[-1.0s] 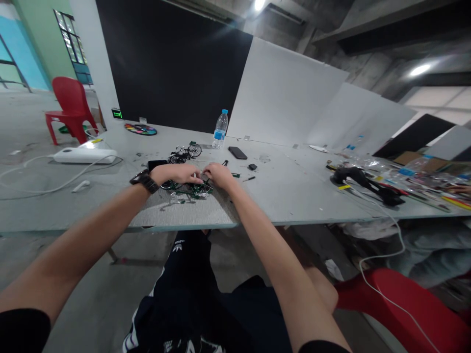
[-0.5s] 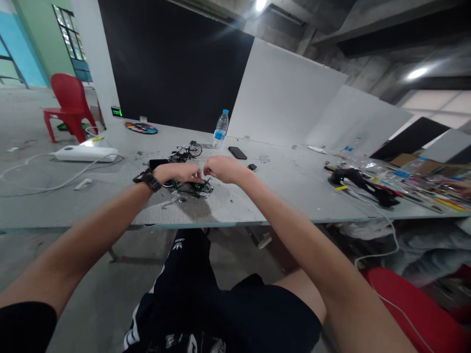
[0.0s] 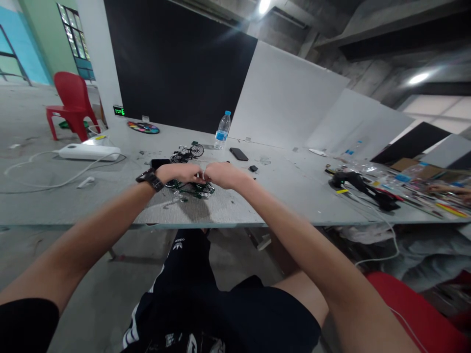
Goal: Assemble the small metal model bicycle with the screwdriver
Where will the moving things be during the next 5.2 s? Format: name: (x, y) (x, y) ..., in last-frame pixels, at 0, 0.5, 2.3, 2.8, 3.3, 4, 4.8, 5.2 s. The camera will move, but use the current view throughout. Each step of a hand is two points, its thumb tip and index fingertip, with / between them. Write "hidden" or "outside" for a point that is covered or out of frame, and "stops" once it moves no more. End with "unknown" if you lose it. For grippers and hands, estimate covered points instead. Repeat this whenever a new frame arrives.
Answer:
green metal model bicycle: (194, 187) (194, 187) hidden (199, 185) (199, 185) (199, 186) (214, 166) (215, 171)
small black screwdriver: hidden hidden (214, 169) (213, 171) (215, 171) (215, 172) (233, 166) (232, 167)
right hand: (213, 178)/(214, 186) (213, 175)/(203, 180) (212, 162)/(212, 161) (212, 162)/(214, 164) (219, 160)/(214, 163) (217, 160)/(217, 165) (240, 156)/(236, 158) (238, 157)/(235, 158)

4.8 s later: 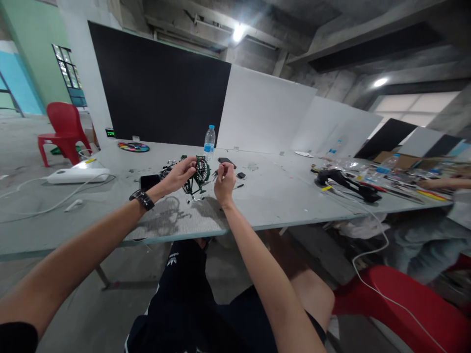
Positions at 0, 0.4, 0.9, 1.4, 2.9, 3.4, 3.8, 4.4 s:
green metal model bicycle: (197, 176) (196, 180) (195, 183) (196, 183) (200, 192) stops
small black screwdriver: (216, 175) (216, 175) (215, 176) (215, 176) (204, 181) stops
left hand: (198, 166)/(204, 163) (194, 168)/(209, 167) (195, 171)/(208, 168) (196, 172)/(208, 171) (197, 196)/(197, 190) stops
right hand: (222, 164)/(219, 167) (220, 165)/(218, 167) (220, 165)/(218, 167) (217, 164)/(216, 168) (203, 170)/(205, 174) (203, 171)/(205, 174) (205, 170)/(204, 175) (204, 172)/(202, 171)

